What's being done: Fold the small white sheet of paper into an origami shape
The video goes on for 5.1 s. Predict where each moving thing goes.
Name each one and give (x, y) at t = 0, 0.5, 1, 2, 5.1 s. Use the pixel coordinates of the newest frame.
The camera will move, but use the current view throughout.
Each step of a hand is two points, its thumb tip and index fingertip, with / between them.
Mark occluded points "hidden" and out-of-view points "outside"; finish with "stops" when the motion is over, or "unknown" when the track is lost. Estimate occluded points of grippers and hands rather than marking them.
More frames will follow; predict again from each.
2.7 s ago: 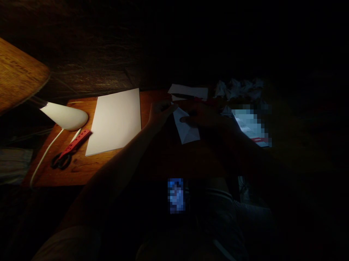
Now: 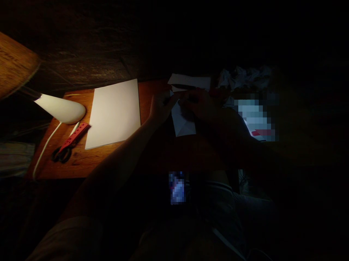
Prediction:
small folded white paper: (183, 120) (181, 118) (183, 121) (180, 118) (179, 113)
left hand: (180, 94)/(171, 106) (177, 89)/(167, 103) (182, 96)/(172, 107) (175, 93)/(168, 105) (169, 83)/(161, 100)
right hand: (173, 98)/(182, 105) (175, 98)/(180, 104) (175, 98)/(183, 106) (176, 107)/(181, 107) (182, 103)/(187, 105)

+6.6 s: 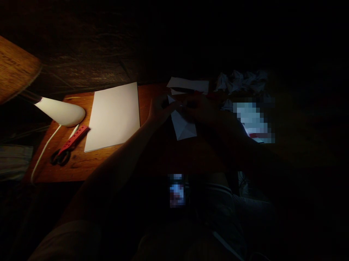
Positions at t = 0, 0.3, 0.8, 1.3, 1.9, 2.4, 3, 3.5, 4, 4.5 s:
small folded white paper: (183, 123) (182, 123) (182, 124) (182, 124) (182, 122) (182, 121) (181, 119) (179, 117) (177, 114) (178, 113)
left hand: (182, 101)/(173, 106) (182, 103)/(172, 107) (168, 88)/(165, 100) (177, 101)/(170, 103) (172, 92)/(164, 102) (170, 91)/(161, 102) (168, 89)/(161, 101) (161, 87)/(157, 97) (157, 84)/(154, 97) (158, 85)/(154, 96)
right hand: (174, 108)/(184, 111) (173, 110)/(183, 112) (173, 112)/(184, 115) (173, 111)/(183, 113) (174, 108)/(183, 112) (176, 108)/(184, 112) (177, 108)/(184, 110) (177, 105)/(186, 109) (178, 103)/(188, 108) (180, 101)/(187, 107)

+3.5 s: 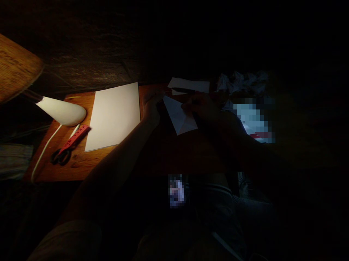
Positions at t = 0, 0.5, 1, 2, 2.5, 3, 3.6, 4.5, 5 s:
left hand: (162, 87)/(158, 98) (158, 84)/(155, 98) (159, 85)/(155, 96) (180, 103)/(171, 103) (178, 102)/(172, 101) (172, 93)/(166, 98) (166, 88)/(161, 97) (163, 86)/(158, 97) (162, 85)/(158, 95)
right hand: (178, 105)/(186, 110) (179, 104)/(188, 109) (181, 102)/(188, 107) (179, 103)/(183, 107) (177, 102)/(183, 106) (181, 102)/(185, 106) (184, 98)/(188, 103) stops

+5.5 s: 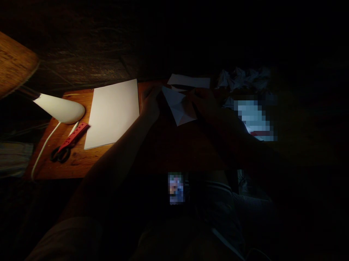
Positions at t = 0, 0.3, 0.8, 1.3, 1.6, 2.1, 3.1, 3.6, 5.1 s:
small folded white paper: (179, 107) (178, 108) (177, 108) (177, 108) (178, 111) (180, 113) (179, 112) (178, 112) (180, 118)
left hand: (161, 80)/(160, 91) (160, 80)/(157, 91) (159, 83)/(155, 91) (159, 82)/(154, 93) (162, 83)/(157, 94) (162, 84)/(158, 93) (167, 85)/(164, 93) (175, 95)/(170, 94) (175, 97)/(168, 98)
right hand: (185, 92)/(188, 100) (184, 93)/(187, 100) (186, 95)/(188, 101) (184, 93)/(188, 101) (179, 99)/(184, 103) (181, 101)/(185, 103) (180, 100)/(185, 104) (179, 99)/(185, 104) (179, 104)/(185, 107)

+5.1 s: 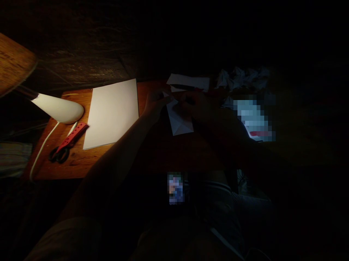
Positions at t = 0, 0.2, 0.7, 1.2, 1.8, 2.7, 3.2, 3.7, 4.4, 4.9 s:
small folded white paper: (179, 117) (178, 118) (178, 117) (178, 117) (176, 115) (177, 112) (176, 111) (174, 109) (174, 108) (173, 111)
left hand: (174, 97)/(167, 98) (173, 96)/(167, 97) (174, 95)/(167, 98) (173, 96)/(167, 97) (170, 91)/(164, 95) (160, 82)/(156, 93) (162, 81)/(158, 94) (158, 79)/(160, 91) (163, 81)/(162, 92) (162, 83)/(155, 93)

